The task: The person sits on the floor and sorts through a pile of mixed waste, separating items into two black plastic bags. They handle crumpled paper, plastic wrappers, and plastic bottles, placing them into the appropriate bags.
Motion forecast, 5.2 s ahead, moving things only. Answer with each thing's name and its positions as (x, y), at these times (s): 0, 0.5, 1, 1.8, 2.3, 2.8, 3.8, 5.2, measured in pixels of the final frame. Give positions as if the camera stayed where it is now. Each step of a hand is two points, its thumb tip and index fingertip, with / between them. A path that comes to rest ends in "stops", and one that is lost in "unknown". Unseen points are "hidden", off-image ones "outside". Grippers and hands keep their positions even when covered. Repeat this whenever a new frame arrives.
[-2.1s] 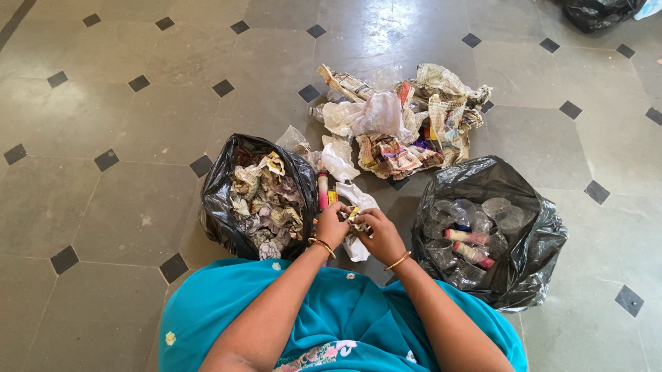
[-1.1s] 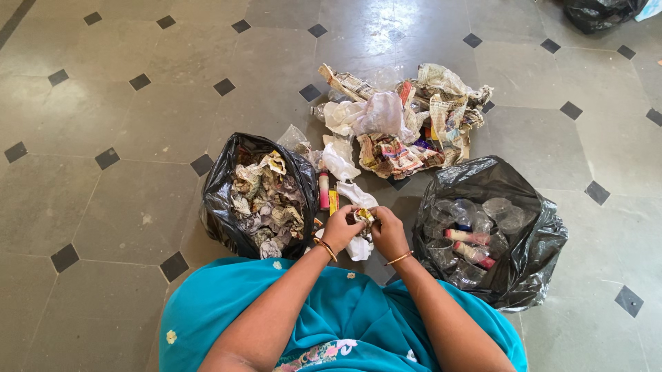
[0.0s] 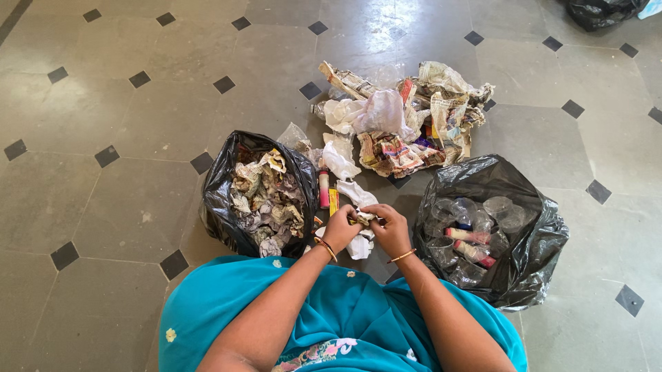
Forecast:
crumpled newspaper scrap with yellow print: (363, 217) (373, 217) (368, 217) (362, 216) (360, 215) (359, 215) (274, 194) hidden
larger white paper piece: (357, 193) (357, 193) (357, 193) (357, 193) (357, 193) (357, 193) (357, 193) (353, 208)
left hand: (362, 224)/(354, 220) (370, 227)/(369, 222) (368, 226)/(368, 208) (360, 216)/(358, 211) (364, 214)/(361, 213) (363, 214)/(361, 214) (271, 189)/(290, 187) (353, 211)/(346, 202)
right hand: (373, 220)/(364, 209) (380, 213)/(379, 208) (376, 217)/(378, 212) (366, 219)/(367, 211) (369, 217)/(368, 212) (369, 216)/(367, 212) (381, 224)/(379, 219) (377, 218)/(374, 209)

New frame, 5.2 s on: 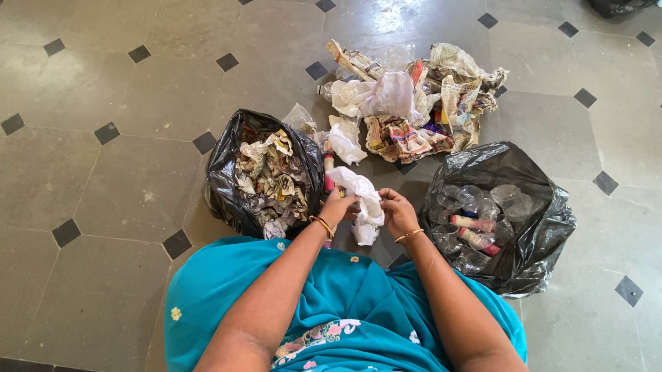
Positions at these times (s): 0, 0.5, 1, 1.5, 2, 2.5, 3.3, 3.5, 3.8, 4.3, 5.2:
larger white paper piece: (360, 192) (351, 186) (367, 190) (378, 198) (374, 198) (357, 191) (364, 202) stops
left hand: (358, 197)/(351, 187) (361, 197)/(359, 191) (355, 199)/(357, 195) (352, 194)/(355, 191) (340, 193)/(350, 183) (355, 195)/(359, 189) (363, 204)/(364, 186) (369, 211)/(371, 195) (359, 203)/(353, 198) (362, 203)/(358, 205) (366, 206)/(362, 199)
right hand: (382, 204)/(380, 194) (359, 212)/(362, 193) (395, 188)/(388, 191) (408, 183)/(400, 184) (401, 186)/(400, 182) (355, 215)/(360, 196) (375, 208)/(370, 199) (378, 206)/(372, 201) (371, 207)/(368, 197) stops

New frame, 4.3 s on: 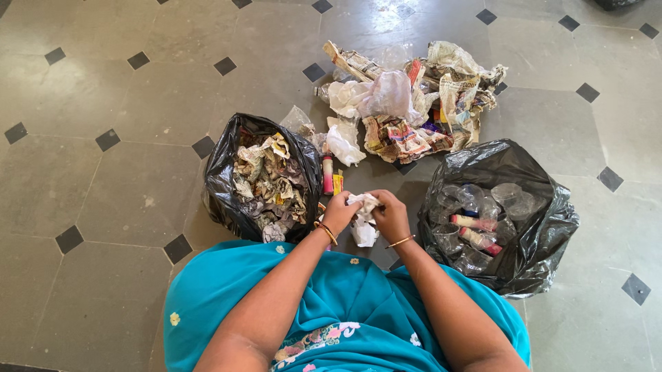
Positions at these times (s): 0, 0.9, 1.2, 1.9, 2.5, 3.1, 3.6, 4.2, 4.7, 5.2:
larger white paper piece: (363, 204) (364, 205) (354, 203) (364, 206) (359, 203) (360, 204) (363, 204) (368, 198) (283, 159) (268, 169)
left hand: (361, 203)/(357, 205) (365, 206)/(362, 198) (349, 205)/(354, 200) (360, 209)/(368, 206) (354, 200)/(356, 199) (366, 206)/(365, 206) (365, 206)/(360, 209) (365, 200)/(362, 205) (282, 166)/(291, 166) (295, 166)/(306, 169)
right hand: (373, 205)/(368, 196) (371, 207)/(365, 198) (360, 213)/(355, 199) (372, 206)/(365, 196) (363, 216)/(355, 198) (369, 204)/(364, 197) (369, 204)/(366, 198) (374, 196)/(374, 188) (358, 216)/(354, 213) (361, 214)/(358, 211)

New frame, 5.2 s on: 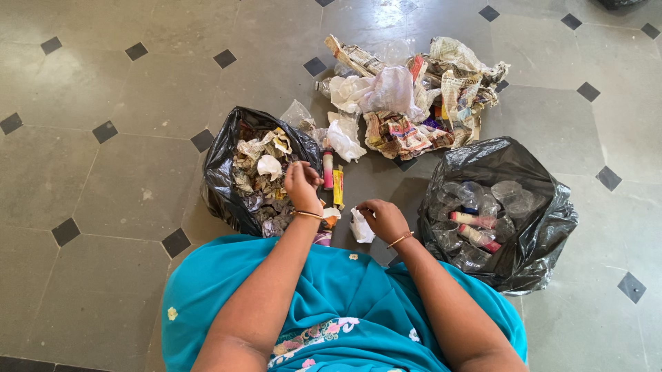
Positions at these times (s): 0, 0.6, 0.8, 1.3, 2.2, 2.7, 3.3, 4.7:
smaller white paper piece: (361, 227) (359, 226) (362, 223) (370, 198) (360, 189) (364, 185) (369, 189) (366, 193)
left hand: (296, 163)/(307, 166) (358, 190)/(360, 193) (358, 192)/(359, 195) (357, 194)/(352, 191) (350, 183)/(349, 174) (353, 187)/(356, 178) (360, 192)/(367, 183) (364, 199)/(364, 189)
right hand: (363, 212)/(360, 209) (359, 238)/(360, 209) (364, 230)/(367, 219) (363, 216)/(368, 212) (371, 195)/(379, 181) (376, 193)/(375, 187) (381, 191)/(377, 186) (372, 198)/(372, 189)

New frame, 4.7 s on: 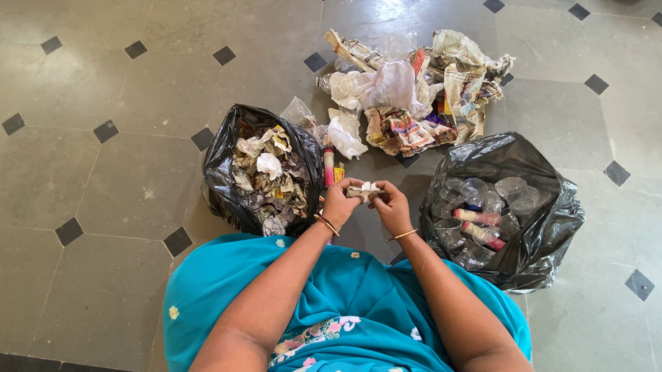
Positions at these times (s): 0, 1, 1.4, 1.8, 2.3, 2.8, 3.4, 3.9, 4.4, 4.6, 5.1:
smaller white paper piece: (365, 191) (360, 185) (358, 188) (297, 153) hidden hidden hidden hidden hidden hidden hidden
black plastic bag of paper waste: (263, 170) (263, 170) (263, 170) (263, 170) (264, 167) (262, 164) (271, 166) (277, 159) (276, 158) (275, 163) (268, 166)
left hand: (364, 197)/(364, 187) (362, 189)/(365, 177) (363, 189)/(367, 181) (302, 160)/(299, 142) (295, 167)/(302, 150) (280, 174)/(290, 157) (253, 154)/(246, 137) (232, 145)/(231, 150) (195, 161)/(199, 150) (190, 168)/(194, 155) (219, 147)/(201, 136)
right hand: (372, 196)/(372, 187) (373, 189)/(372, 182) (371, 191)/(370, 187) (328, 207)/(328, 189) (314, 175)/(317, 161) (330, 163)/(330, 149) (332, 166)/(335, 154) (327, 175)/(328, 172) (359, 164)/(356, 163) (361, 168)/(356, 169) (321, 175)/(331, 152)

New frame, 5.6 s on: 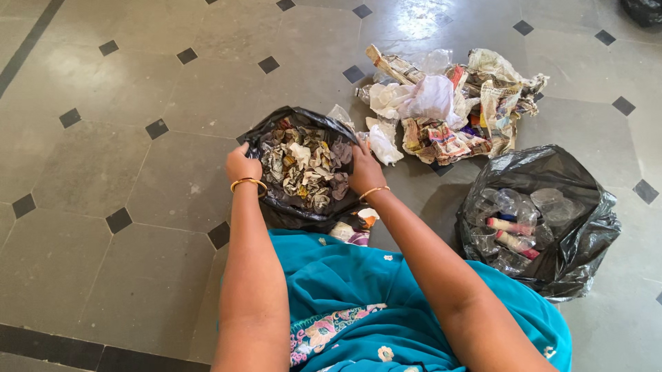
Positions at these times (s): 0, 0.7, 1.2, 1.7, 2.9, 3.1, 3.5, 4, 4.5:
small orange and white wrapper: (368, 217) (368, 217) hidden hidden (425, 193) (428, 193) (428, 194) (430, 198) (423, 201)
left hand: (249, 161)/(245, 144) (257, 162)/(255, 142) (386, 201)/(390, 197) (371, 219)/(368, 211) (414, 194)/(410, 202) (416, 194)/(418, 194) (418, 199)/(420, 197) (416, 200)/(412, 184) (402, 194)/(407, 191)
right hand: (354, 175)/(354, 150) (360, 174)/(369, 147) (407, 213)/(408, 199) (407, 229)/(409, 216) (427, 200)/(425, 189) (433, 195)/(425, 189) (427, 199)/(425, 190) (428, 199)/(426, 192) (419, 209)/(422, 193)

